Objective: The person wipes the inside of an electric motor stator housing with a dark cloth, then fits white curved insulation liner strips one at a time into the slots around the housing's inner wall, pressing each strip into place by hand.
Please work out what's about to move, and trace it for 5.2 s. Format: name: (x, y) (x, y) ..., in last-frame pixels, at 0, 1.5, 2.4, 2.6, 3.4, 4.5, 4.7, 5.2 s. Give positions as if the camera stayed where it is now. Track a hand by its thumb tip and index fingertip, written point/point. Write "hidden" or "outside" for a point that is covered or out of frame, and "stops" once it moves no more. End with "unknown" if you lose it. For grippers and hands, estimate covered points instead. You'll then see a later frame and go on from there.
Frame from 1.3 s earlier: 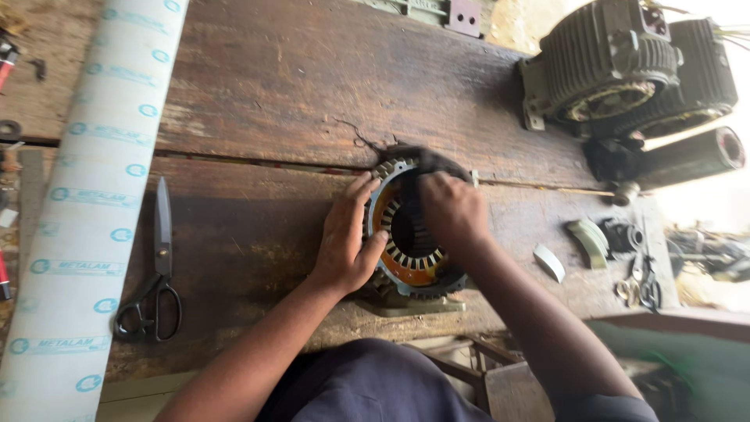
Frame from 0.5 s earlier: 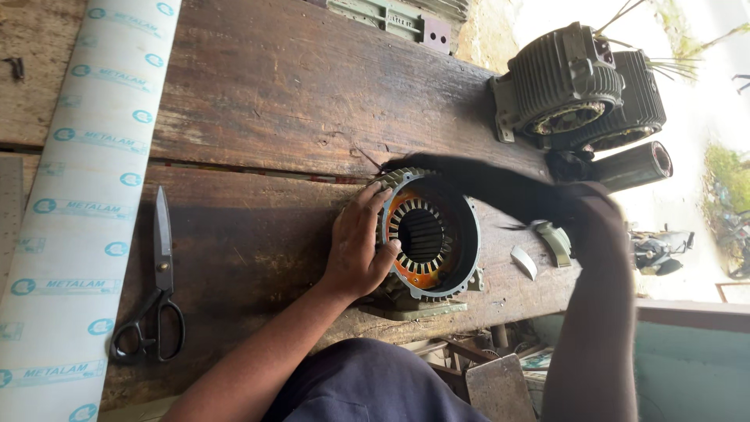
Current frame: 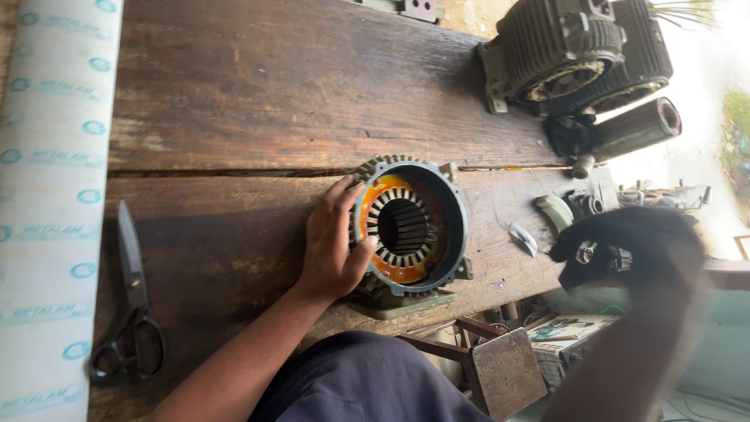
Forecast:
green finned motor stator housing: (404, 232) (404, 232) (404, 232) (404, 232) (404, 232) (404, 232) (381, 247) (402, 257)
dark cloth: (615, 240) (444, 225) (438, 249) (445, 253) (429, 252) (449, 231) (409, 266) (425, 271)
left hand: (369, 236)/(357, 187) (371, 236)/(353, 186) (368, 242)/(350, 189) (364, 244)/(349, 191) (350, 238)/(335, 189) (290, 323)/(265, 303) (294, 308)/(268, 303) (305, 302)/(282, 303)
right hand: (572, 231)/(568, 215) (459, 236)/(460, 221) (441, 257)/(447, 253) (393, 277)/(395, 275) (381, 303)/(377, 274) (487, 228)/(489, 230) (421, 263)/(414, 262) (388, 312)/(396, 280)

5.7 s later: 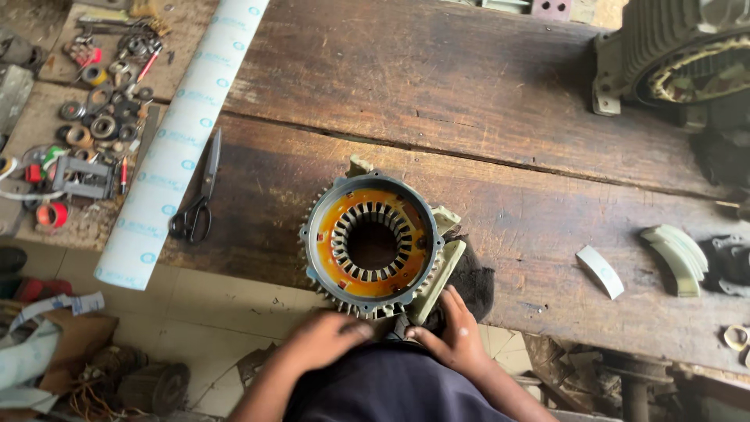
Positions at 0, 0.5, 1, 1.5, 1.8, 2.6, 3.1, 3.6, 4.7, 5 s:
green finned motor stator housing: (373, 243) (384, 248) (387, 253) (382, 262) (377, 271) (386, 175) (389, 166) (374, 188) (368, 192) (368, 192)
dark cloth: (469, 285) (476, 310) (480, 313) (480, 307) (479, 297) (461, 241) (461, 255) (475, 270) (413, 269) (391, 252)
left hand: (367, 331)/(364, 325) (315, 294)/(322, 226) (315, 303)/(328, 219) (311, 313)/(320, 237) (322, 341)/(311, 269) (380, 112)/(363, 129) (374, 88)/(360, 106) (325, 121)/(308, 119) (345, 309)/(350, 253) (354, 290)/(340, 248)
right hand: (412, 335)/(432, 290) (427, 339)/(429, 307) (423, 336)/(427, 316) (450, 337)/(445, 303) (463, 322)/(443, 296) (445, 154)/(456, 179) (490, 198)/(490, 206) (472, 278)/(506, 239) (373, 319)/(370, 284) (369, 259)/(380, 230)

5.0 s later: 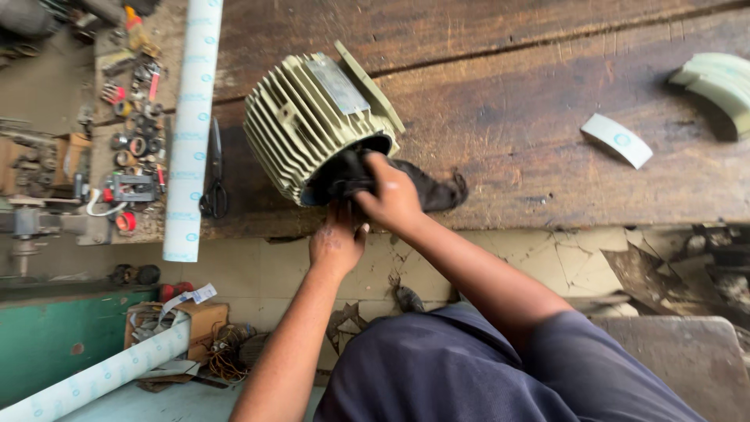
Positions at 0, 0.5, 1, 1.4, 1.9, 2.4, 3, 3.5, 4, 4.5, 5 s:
dark cloth: (381, 183) (381, 166) (382, 160) (387, 212) (364, 215) (349, 212) (337, 205) (335, 199) (341, 202) (326, 196) (327, 185)
left hand: (366, 229)/(344, 195) (361, 237)/(339, 196) (366, 234)/(341, 188) (365, 241)/(343, 200) (362, 241)/(340, 210) (360, 237)/(346, 224) (363, 241)/(343, 246) (364, 239)/(344, 237) (363, 243)/(347, 227) (362, 244)/(346, 225) (359, 243)/(345, 212)
right hand: (360, 195)/(364, 165) (313, 164)/(303, 144) (304, 157)/(292, 136) (386, 201)/(371, 176) (318, 182)/(307, 157) (343, 182)/(334, 158) (290, 128)/(288, 101) (279, 135)/(271, 104) (306, 148)/(289, 130) (329, 132)/(322, 127) (315, 92)/(301, 86)

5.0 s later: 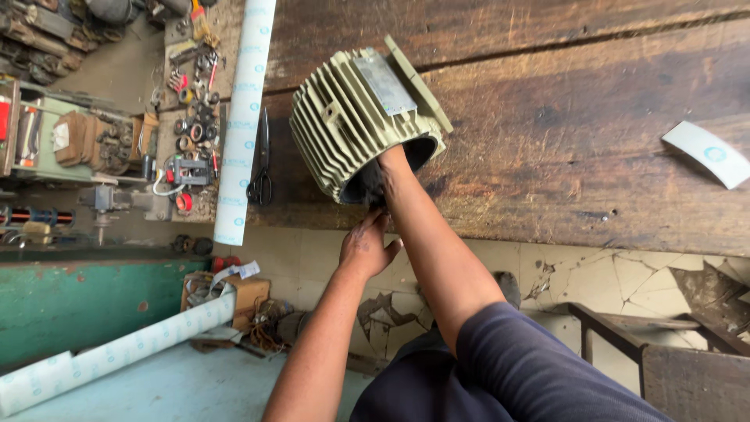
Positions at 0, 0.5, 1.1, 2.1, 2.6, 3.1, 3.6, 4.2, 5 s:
green finned motor stator housing: (366, 123) (366, 123) (366, 123) (366, 123) (366, 123) (366, 123) (366, 123) (379, 129) (412, 103)
dark cloth: (371, 184) (432, 207) (425, 178) (428, 159) (416, 154) (445, 213) (522, 147) (555, 113) (555, 113)
left hand: (399, 243)/(388, 210) (410, 234)/(399, 196) (390, 140)/(392, 131) (406, 107)/(391, 98) (406, 125)/(408, 123) (456, 195)/(464, 177) (364, 227)/(372, 218) (345, 151)/(336, 143) (379, 128)/(361, 132)
right hand: (366, 89)/(352, 82) (439, 195)/(437, 170) (455, 186)/(456, 174) (432, 181)/(415, 145) (434, 164)/(417, 144) (470, 230)/(462, 174) (562, 130)/(572, 84) (473, 102)/(480, 95) (528, 97)/(535, 88)

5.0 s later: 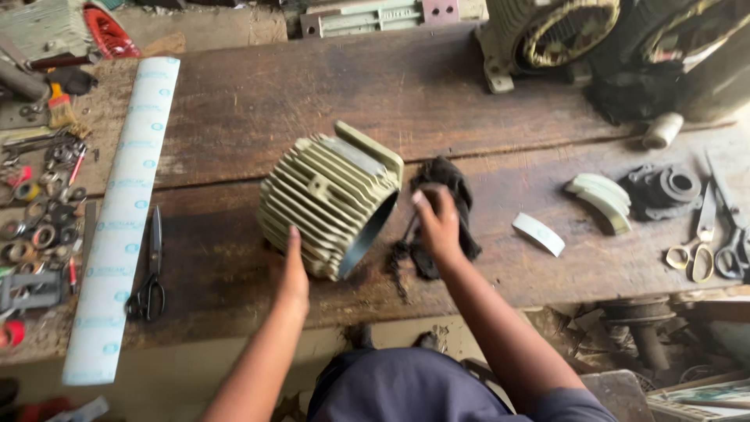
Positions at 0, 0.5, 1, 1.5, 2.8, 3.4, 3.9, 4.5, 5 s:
left hand: (292, 222)/(267, 224) (273, 226)/(238, 222) (368, 237)/(347, 219) (368, 244)/(350, 222) (290, 186)/(295, 181) (401, 222)/(408, 215) (406, 226)/(411, 229) (403, 226)/(410, 230) (400, 229)/(404, 225)
right hand: (414, 194)/(417, 187) (357, 258)/(362, 227) (368, 241)/(354, 218) (367, 247)/(352, 222) (287, 198)/(282, 187) (399, 208)/(410, 214) (411, 218)/(416, 224) (394, 213)/(401, 220) (480, 202)/(484, 189)

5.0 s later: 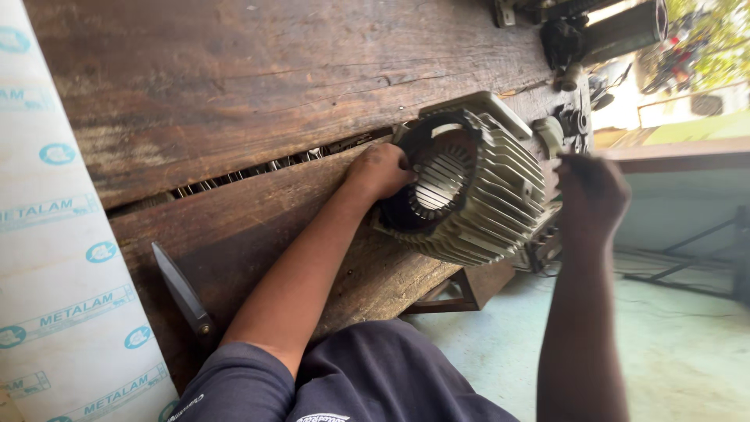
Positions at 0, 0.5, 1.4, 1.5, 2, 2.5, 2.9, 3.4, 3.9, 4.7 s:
white curved insulation strip: (526, 168) (526, 168) (526, 168) (526, 168) (526, 168) (526, 168) (526, 168) (526, 168) (506, 188) hidden
left hand: (415, 178)/(406, 171) (308, 231)/(302, 219) (408, 237)/(367, 200) (406, 235)/(364, 199) (422, 258)/(396, 220) (423, 305)/(419, 272) (410, 280)/(401, 259) (394, 266)/(386, 265) (431, 280)/(415, 267) (450, 242)/(451, 239)
right hand: (565, 168)/(566, 156) (441, 215)/(437, 206) (369, 200)/(359, 186) (367, 200)/(357, 185) (420, 208)/(408, 196) (407, 299)/(408, 269) (432, 324)/(435, 288) (478, 179)/(479, 167) (489, 196)/(496, 175) (496, 263)/(502, 241)

